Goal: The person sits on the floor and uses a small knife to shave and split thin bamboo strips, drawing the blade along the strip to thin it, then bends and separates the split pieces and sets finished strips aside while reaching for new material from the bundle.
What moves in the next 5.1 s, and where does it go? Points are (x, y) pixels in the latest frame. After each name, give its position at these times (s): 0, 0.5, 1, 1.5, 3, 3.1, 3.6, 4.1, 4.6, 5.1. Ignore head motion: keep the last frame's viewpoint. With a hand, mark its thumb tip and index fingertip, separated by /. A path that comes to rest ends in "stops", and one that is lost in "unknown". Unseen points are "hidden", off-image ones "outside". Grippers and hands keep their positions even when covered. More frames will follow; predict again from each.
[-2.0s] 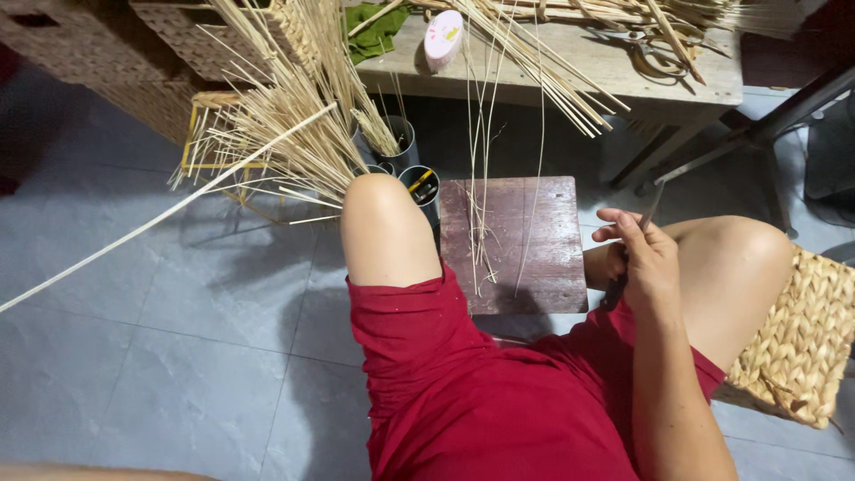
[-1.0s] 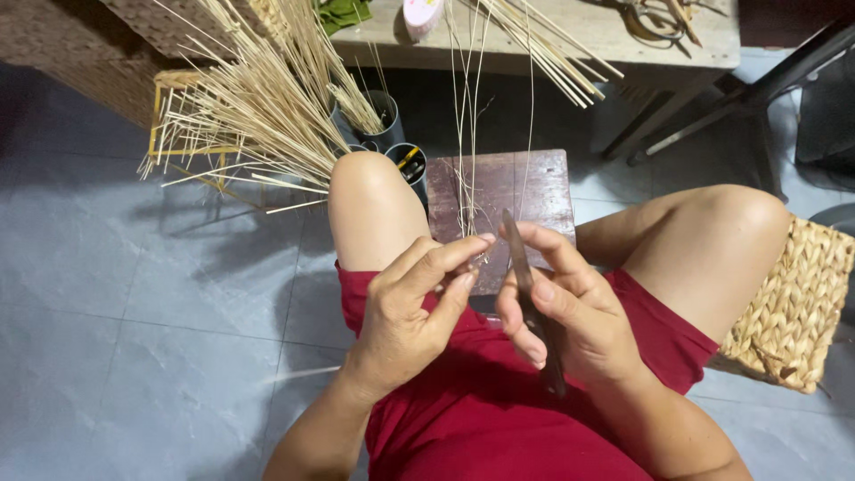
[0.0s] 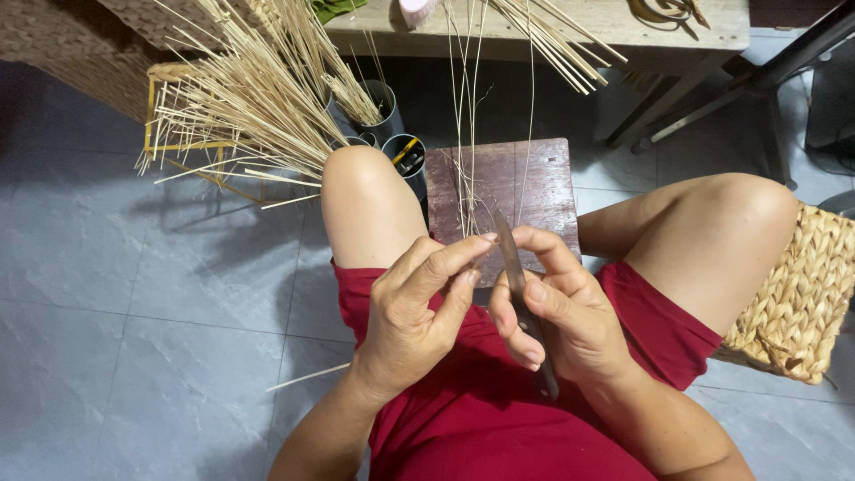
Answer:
small dark-handled knife: (521, 294) (522, 295) (518, 289) (515, 291) (514, 292) (514, 293) (513, 292) (517, 290) (523, 281) (504, 297)
long thin bamboo strip: (334, 369) (338, 374) (340, 370) (338, 365) (344, 356) (344, 358) (347, 371) (346, 361) (491, 243) (491, 226)
left hand: (474, 272)/(484, 238) (469, 266)/(485, 237) (475, 266)/(483, 241) (479, 267)/(477, 246) (481, 260)/(480, 240) (478, 260)/(479, 239) (475, 260)/(484, 234) (485, 251)/(482, 235) (478, 262)/(475, 250) (483, 241)/(475, 217)
right hand: (538, 285)/(510, 235) (534, 282)/(512, 235) (532, 273)/(509, 230) (526, 272)/(498, 235) (528, 276)/(501, 234) (527, 276)/(500, 234) (524, 275)/(499, 232) (525, 265)/(504, 229) (535, 259)/(515, 224) (501, 259)/(482, 242)

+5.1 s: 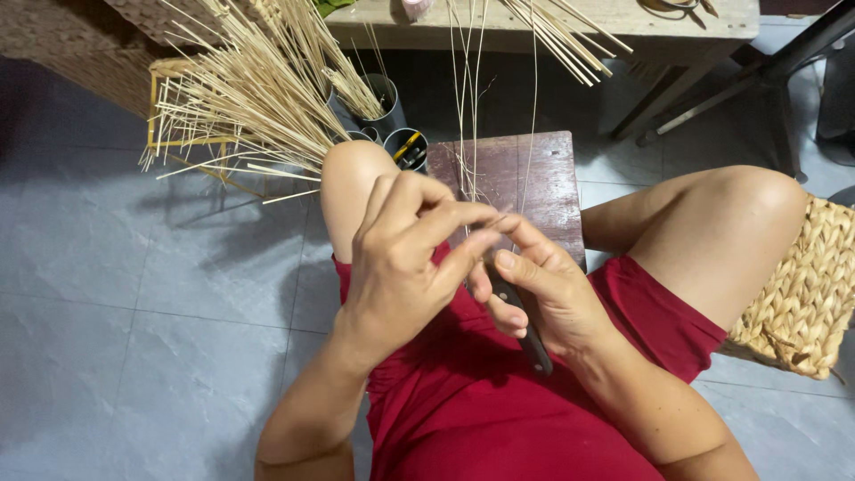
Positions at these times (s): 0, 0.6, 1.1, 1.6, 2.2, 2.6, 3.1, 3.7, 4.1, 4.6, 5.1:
small dark-handled knife: (508, 291) (485, 291) (508, 275) (518, 257) (537, 242) (499, 269) (514, 273) (542, 225) (543, 198) hidden hidden
long thin bamboo strip: (494, 219) (479, 208) (488, 203) (506, 198) (518, 182) (508, 128) (445, 67) (468, 110) (470, 107) hidden hidden
long thin bamboo strip: (534, 114) (534, 114) (534, 114) (534, 114) (534, 114) (534, 114) (534, 114) (534, 114) (534, 114) outside (583, 2)
left hand: (486, 234)/(479, 210) (528, 131)/(513, 95) (524, 159)/(515, 158) (523, 168)/(515, 143) (537, 158)/(531, 155) (518, 93)/(515, 96) (421, 4)/(426, 13) (480, 96)/(476, 100) (484, 113)/(440, 84) (500, 140)/(461, 116) (498, 142)/(460, 114)
right hand: (504, 253)/(485, 236) (467, 256)/(453, 249) (496, 236)/(480, 226) (512, 223)/(502, 215) (528, 204)/(521, 197) (479, 243)/(472, 239) (489, 221)/(479, 219) (530, 175)/(535, 165) (524, 168)/(529, 173) (517, 159)/(520, 162) (533, 156)/(532, 159)

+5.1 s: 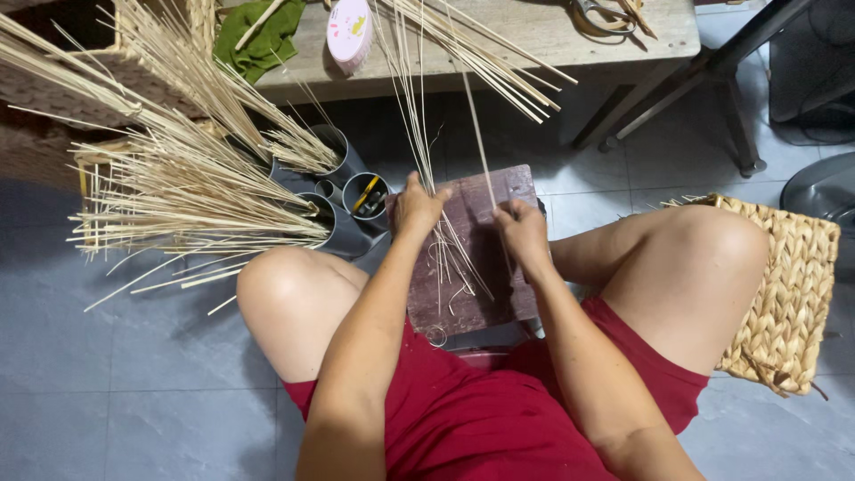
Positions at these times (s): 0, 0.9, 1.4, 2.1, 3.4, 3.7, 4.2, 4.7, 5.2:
small dark-handled knife: hidden (498, 269) (488, 281) (467, 305) (473, 368) (472, 395) (462, 402) stops
long thin bamboo strip: (481, 150) (369, 238) (285, 313) (207, 382) outside (389, 445) (390, 455) (386, 468) (386, 471)
left hand: (451, 186)/(409, 160) (231, 136)/(246, 119) unknown
right hand: (488, 199)/(488, 201) (463, 271)/(467, 270) (508, 238)/(505, 235) (436, 300)/(418, 260) (476, 355)/(427, 332) (481, 381)/(451, 322) (472, 388)/(447, 340) (471, 392)/(443, 344) (467, 392)/(442, 348)

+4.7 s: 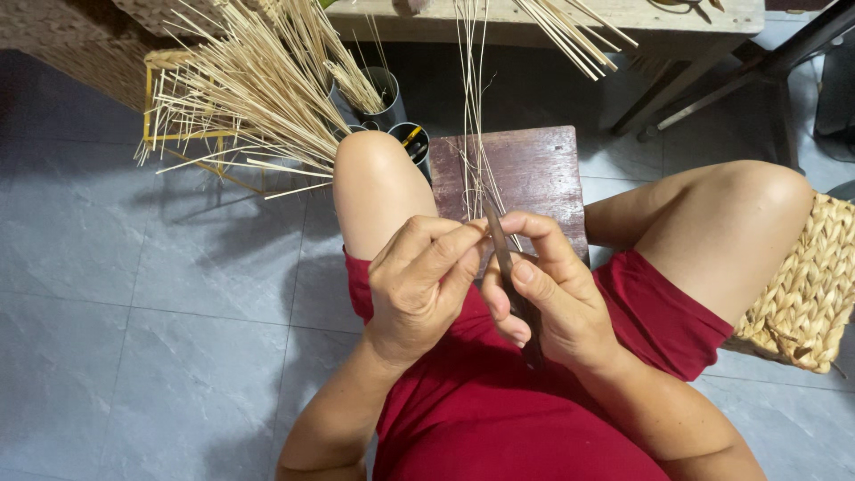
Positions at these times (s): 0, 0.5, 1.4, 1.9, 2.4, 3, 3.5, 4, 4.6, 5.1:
small dark-handled knife: (510, 281) (509, 281) (507, 275) (509, 278) (507, 281) (508, 276) (510, 278) (484, 275) (487, 288) (516, 256)
long thin bamboo strip: (485, 232) (484, 234) (486, 238) (486, 238) (485, 238) (485, 239) (416, 310) (468, 211) (469, 216) (485, 211)
left hand: (481, 242)/(479, 224) (484, 242)/(482, 227) (484, 244)/(478, 238) (483, 243)/(479, 238) (479, 247)/(476, 248) (476, 241)/(477, 236) (501, 208)/(497, 201) (493, 118)/(485, 85) (516, 133)/(506, 135) (506, 188)/(501, 181)
right hand: (524, 267)/(500, 226) (521, 265)/(498, 230) (518, 259)/(499, 230) (517, 250)/(495, 225) (509, 248)/(490, 230) (509, 240)/(491, 229) (504, 232)/(482, 220) (471, 243)/(461, 242) (465, 253)/(455, 251) (503, 219)/(493, 214)

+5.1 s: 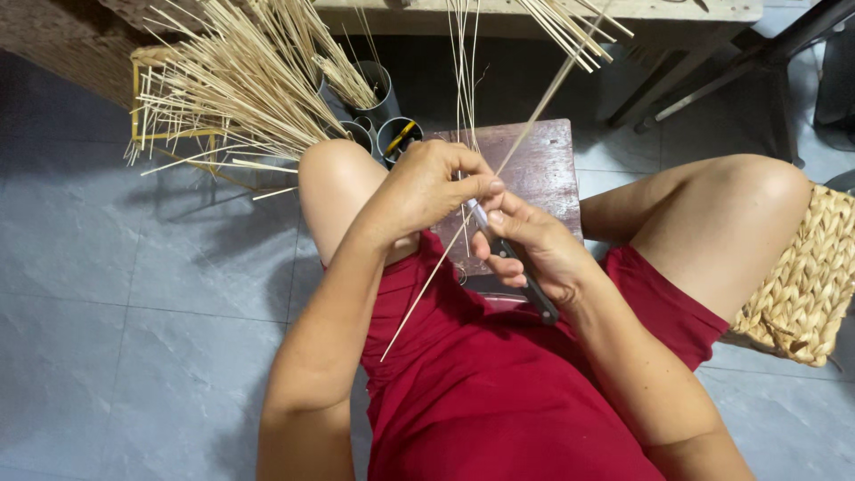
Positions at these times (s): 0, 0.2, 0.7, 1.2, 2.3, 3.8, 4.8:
small dark-handled knife: (508, 254) (507, 257) (501, 264) (493, 276) (516, 235) hidden hidden
long thin bamboo strip: (476, 208) (476, 206) (496, 124) (480, 122) hidden hidden hidden
bunch of thin split bamboo strips: (465, 96) (465, 96) (465, 96) (465, 96) (487, 15) outside outside
left hand: (497, 185)/(492, 178) (502, 171)/(494, 177) (492, 140)/(495, 121) (481, 133)/(490, 138) (486, 116)/(434, 114) outside (523, 76)/(524, 58)
right hand: (495, 216)/(485, 211) (490, 217)/(482, 214) (480, 228)/(473, 224) (461, 232)/(453, 233) (508, 192)/(499, 191) (639, 3)/(629, 8) outside

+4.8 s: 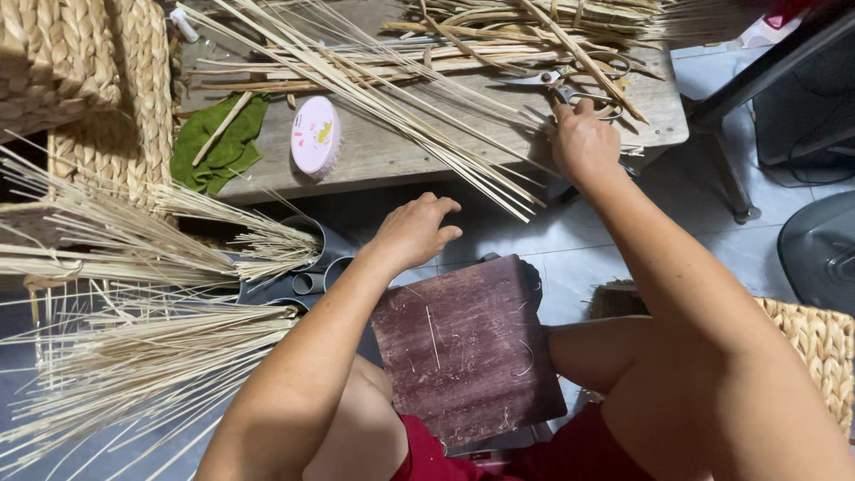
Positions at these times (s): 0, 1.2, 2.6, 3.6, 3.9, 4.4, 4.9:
small dark-handled knife: hidden hidden hidden hidden hidden (518, 228) (566, 339)
bunch of thin split bamboo strips: (488, 104) (475, 111) (358, 219) (376, 214) (386, 210) (382, 213) (379, 246)
bundle of thicker bamboo strips: (394, 114) (394, 114) (372, 134) (460, 145) (464, 157) (466, 175) (466, 175)
long thin bamboo strip: hidden hidden hidden hidden hidden (489, 194) (498, 247)
left hand: (457, 234)/(455, 209) (429, 244)/(426, 218) (386, 238)/(387, 239) (396, 233)/(397, 227) (406, 240)/(399, 237) (407, 246)/(382, 230) (461, 290)/(458, 261)
right hand: (541, 123)/(554, 105) (480, 125)/(491, 84) (459, 197)/(476, 177) (476, 261)/(486, 268) (480, 247)/(491, 266) (493, 235)/(496, 238) (526, 324)/(520, 317)

